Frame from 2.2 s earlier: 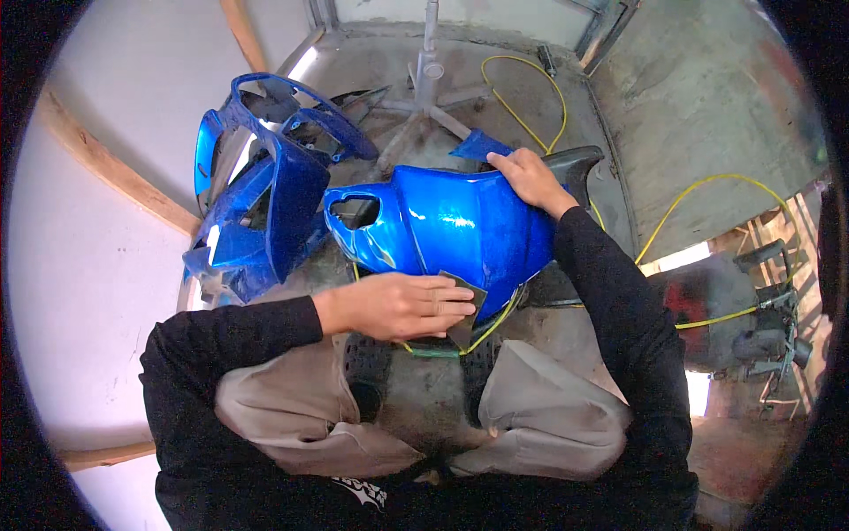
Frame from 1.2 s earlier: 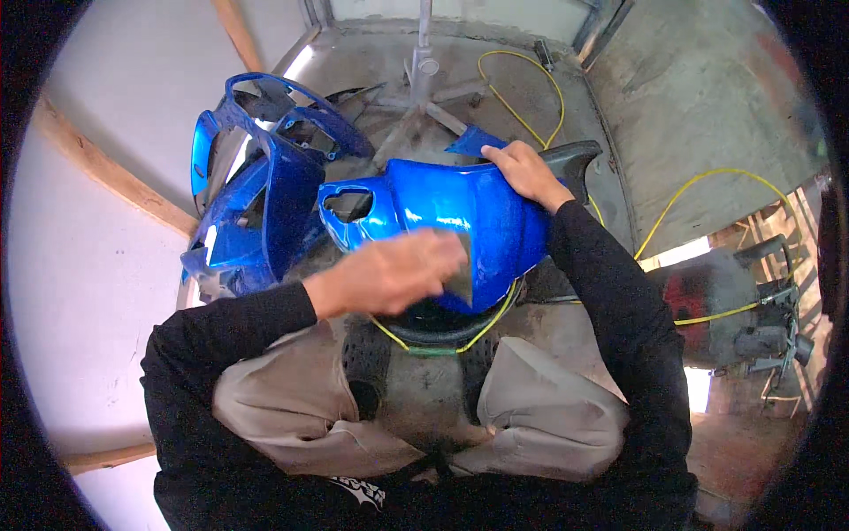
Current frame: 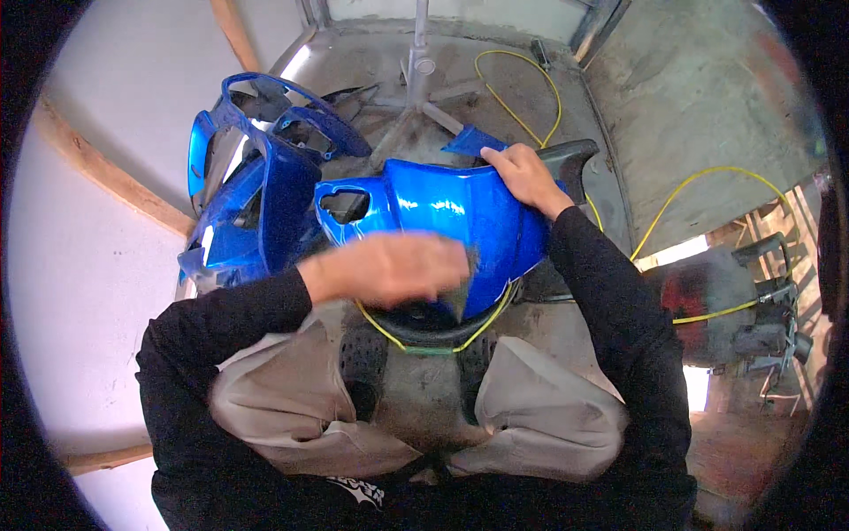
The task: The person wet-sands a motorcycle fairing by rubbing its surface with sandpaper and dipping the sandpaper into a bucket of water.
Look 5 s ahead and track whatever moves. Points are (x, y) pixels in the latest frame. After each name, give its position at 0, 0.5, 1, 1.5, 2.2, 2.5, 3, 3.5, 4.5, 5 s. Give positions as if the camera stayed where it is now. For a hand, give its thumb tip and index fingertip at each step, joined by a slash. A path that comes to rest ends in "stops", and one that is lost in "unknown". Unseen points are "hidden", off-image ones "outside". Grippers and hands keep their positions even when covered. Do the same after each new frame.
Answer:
gray sandpaper piece: (456, 279) (415, 185) (457, 301) (439, 257) (448, 270) (453, 271) (426, 209) (424, 224) (424, 226) (434, 262)
left hand: (429, 287)/(460, 272) (405, 215)/(420, 183) (426, 319)/(462, 302) (406, 262)/(439, 240) (418, 283)/(450, 266) (423, 286)/(456, 266) (404, 233)/(431, 207) (401, 248)/(424, 223) (402, 253)/(432, 231) (409, 281)/(437, 261)

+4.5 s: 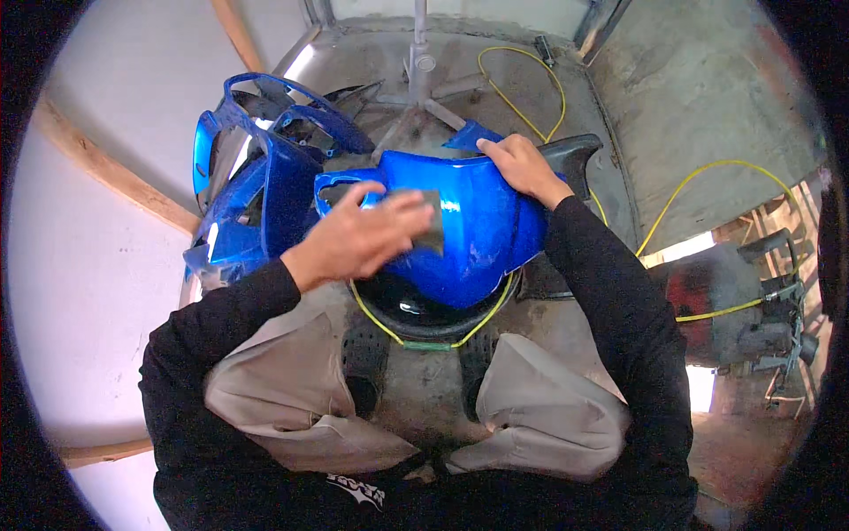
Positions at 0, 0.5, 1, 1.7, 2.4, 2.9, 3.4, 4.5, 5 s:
blue motorcycle handlebar fairing: (444, 222) (446, 218) (449, 214) (446, 215) (449, 221) (445, 220) (445, 224) (446, 217) (447, 201)
gray sandpaper piece: (424, 220) (434, 256) (450, 280) (462, 275) (438, 208) (441, 247) (449, 219) (466, 301) (432, 204)
left hand: (403, 247)/(432, 226) (409, 275)/(437, 255) (417, 289)/(450, 278) (433, 300)/(466, 287) (419, 230)/(435, 207) (419, 265)/(436, 248) (425, 239)/(448, 216) (435, 322)/(465, 309) (413, 232)/(435, 205)

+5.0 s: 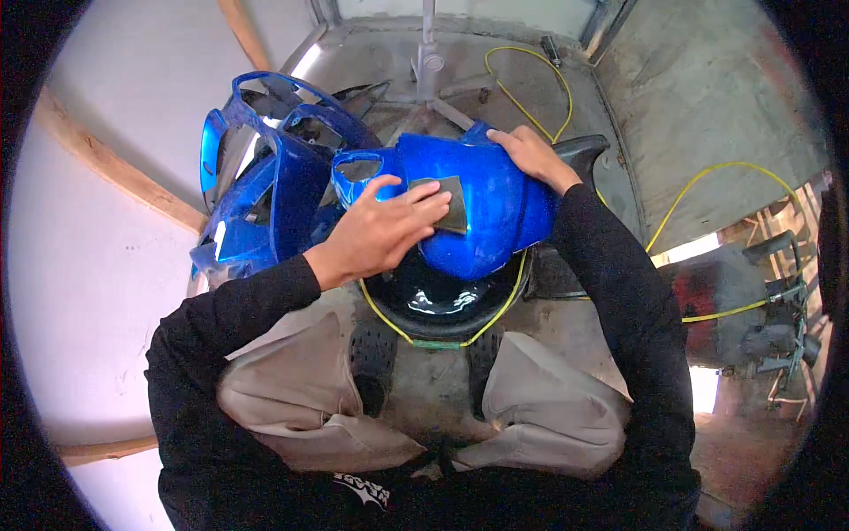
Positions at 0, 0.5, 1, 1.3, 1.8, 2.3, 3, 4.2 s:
gray sandpaper piece: (442, 204) (459, 246) (446, 236) (454, 255) (440, 216) (462, 247) (432, 172) (467, 197)
left hand: (423, 231)/(445, 205) (429, 262)/(456, 243) (422, 257)/(444, 233) (430, 275)/(451, 255) (416, 240)/(444, 215) (435, 266)/(461, 245) (422, 207)/(439, 184) (445, 221)/(467, 195)

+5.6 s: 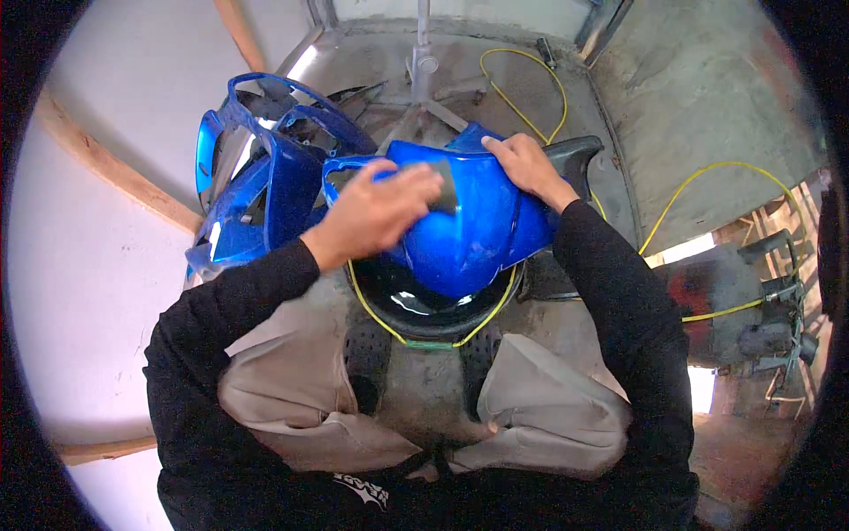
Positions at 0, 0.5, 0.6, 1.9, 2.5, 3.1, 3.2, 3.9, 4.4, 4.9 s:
gray sandpaper piece: (436, 187) (435, 180) (454, 219) (444, 262) (441, 253) (433, 232) (444, 257) (445, 254) (445, 231) (439, 223)
left hand: (418, 211)/(436, 187) (424, 211)/(442, 185) (430, 240)/(452, 218) (414, 272)/(441, 255) (416, 262)/(439, 241) (410, 253)/(434, 233) (416, 268)/(443, 250) (419, 269)/(443, 249) (419, 249)/(442, 231) (420, 249)/(442, 225)

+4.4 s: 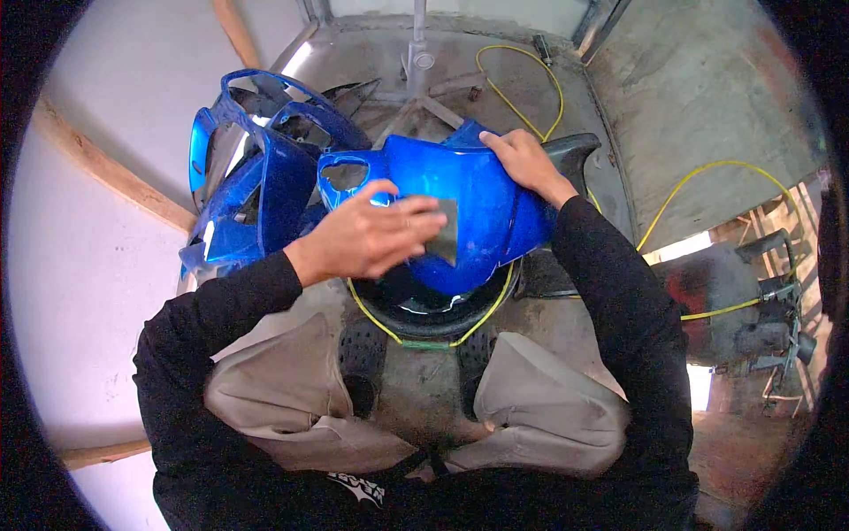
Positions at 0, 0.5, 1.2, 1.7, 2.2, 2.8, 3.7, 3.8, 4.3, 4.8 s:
gray sandpaper piece: (439, 230) (433, 221) (434, 198) (456, 251) (453, 235) (460, 199) (478, 278) (480, 214) (476, 238) (476, 286)
left hand: (412, 248)/(436, 229) (414, 248)/(436, 223) (416, 228)/(438, 202) (429, 265)/(456, 245) (424, 251)/(451, 232) (434, 224)/(462, 200) (454, 281)/(484, 269) (452, 243)/(479, 224) (450, 263)/(472, 244) (448, 291)/(476, 278)

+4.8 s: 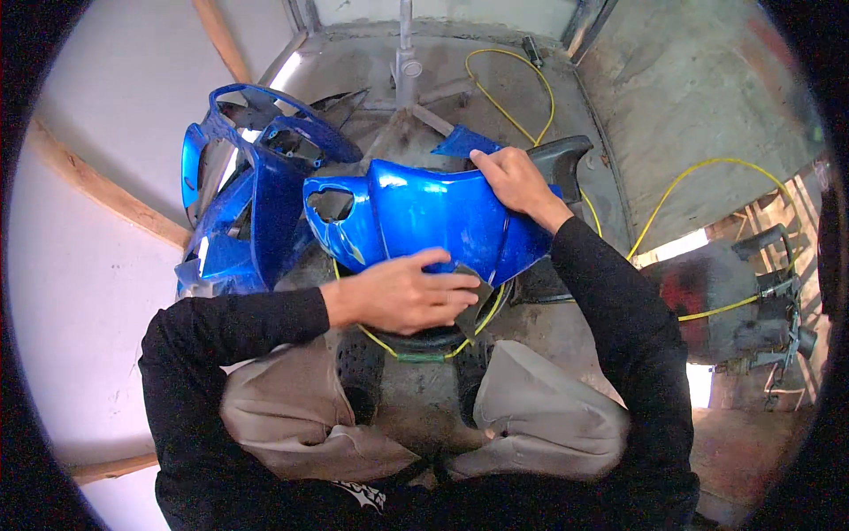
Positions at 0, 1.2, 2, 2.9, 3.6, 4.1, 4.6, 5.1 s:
gray sandpaper piece: (470, 297) (433, 254) (453, 294) (453, 289) (470, 293) (471, 284) (461, 226) (466, 290)
left hand: (442, 303)/(469, 289) (399, 257)/(428, 238) (422, 303)/(449, 287) (421, 301)/(445, 288) (443, 303)/(463, 288) (440, 294)/(461, 283) (438, 257)/(461, 236) (440, 296)/(466, 282)

